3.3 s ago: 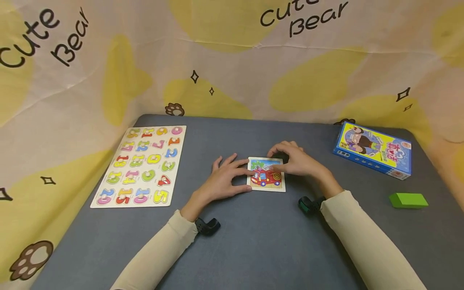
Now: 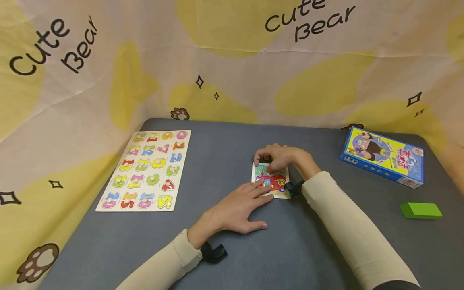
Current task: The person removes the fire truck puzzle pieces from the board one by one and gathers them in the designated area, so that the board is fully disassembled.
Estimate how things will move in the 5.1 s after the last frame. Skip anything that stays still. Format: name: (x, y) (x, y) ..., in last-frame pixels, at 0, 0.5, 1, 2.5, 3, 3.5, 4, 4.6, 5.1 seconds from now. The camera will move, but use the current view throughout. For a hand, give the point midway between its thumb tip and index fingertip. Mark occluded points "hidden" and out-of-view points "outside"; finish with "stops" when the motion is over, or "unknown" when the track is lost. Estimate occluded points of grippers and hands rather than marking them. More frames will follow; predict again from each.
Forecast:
green and blue corner puzzle piece: (260, 170) (260, 170) (260, 170) (260, 169) (260, 169) (261, 168) (271, 158) (268, 142) (267, 140)
right hand: (261, 169) (263, 169) (263, 169) (259, 168) (258, 169) (257, 168) (268, 159) (265, 143) (268, 138)

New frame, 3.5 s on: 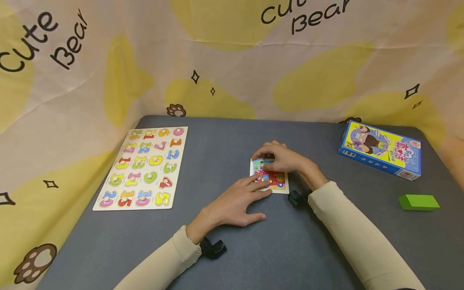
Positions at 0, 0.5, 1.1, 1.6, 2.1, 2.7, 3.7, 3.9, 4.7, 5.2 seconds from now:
green and blue corner puzzle piece: (259, 164) (269, 154) (265, 138) (265, 136) (264, 133) stops
right hand: (255, 164) (266, 155) (263, 138) (266, 134) (265, 132) (264, 130) (268, 131) (268, 136) (265, 164) (266, 167)

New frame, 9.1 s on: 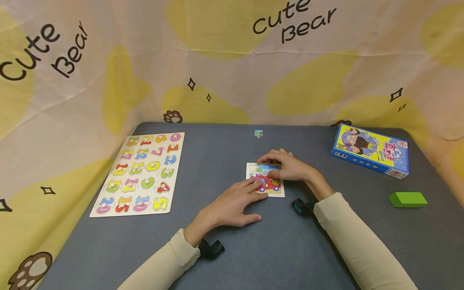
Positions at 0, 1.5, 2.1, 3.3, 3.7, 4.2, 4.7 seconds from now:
blue edge puzzle piece with green tab: (265, 168) (265, 169) (265, 159) (274, 139) (274, 137) stops
right hand: (260, 170) (260, 171) (264, 159) (272, 138) (275, 135) stops

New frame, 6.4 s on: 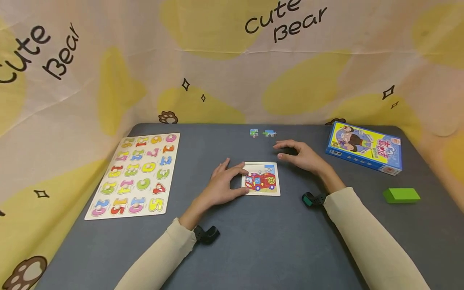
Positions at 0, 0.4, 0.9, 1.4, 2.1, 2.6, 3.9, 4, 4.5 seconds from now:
blue corner puzzle piece with ladder: (270, 168) (270, 168) (271, 170) (271, 170) (271, 171) (270, 169) (277, 158) (279, 156) (286, 147)
right hand: (274, 152) (267, 173) (266, 175) (266, 175) (265, 175) (265, 171) (273, 159) (275, 157) (282, 147)

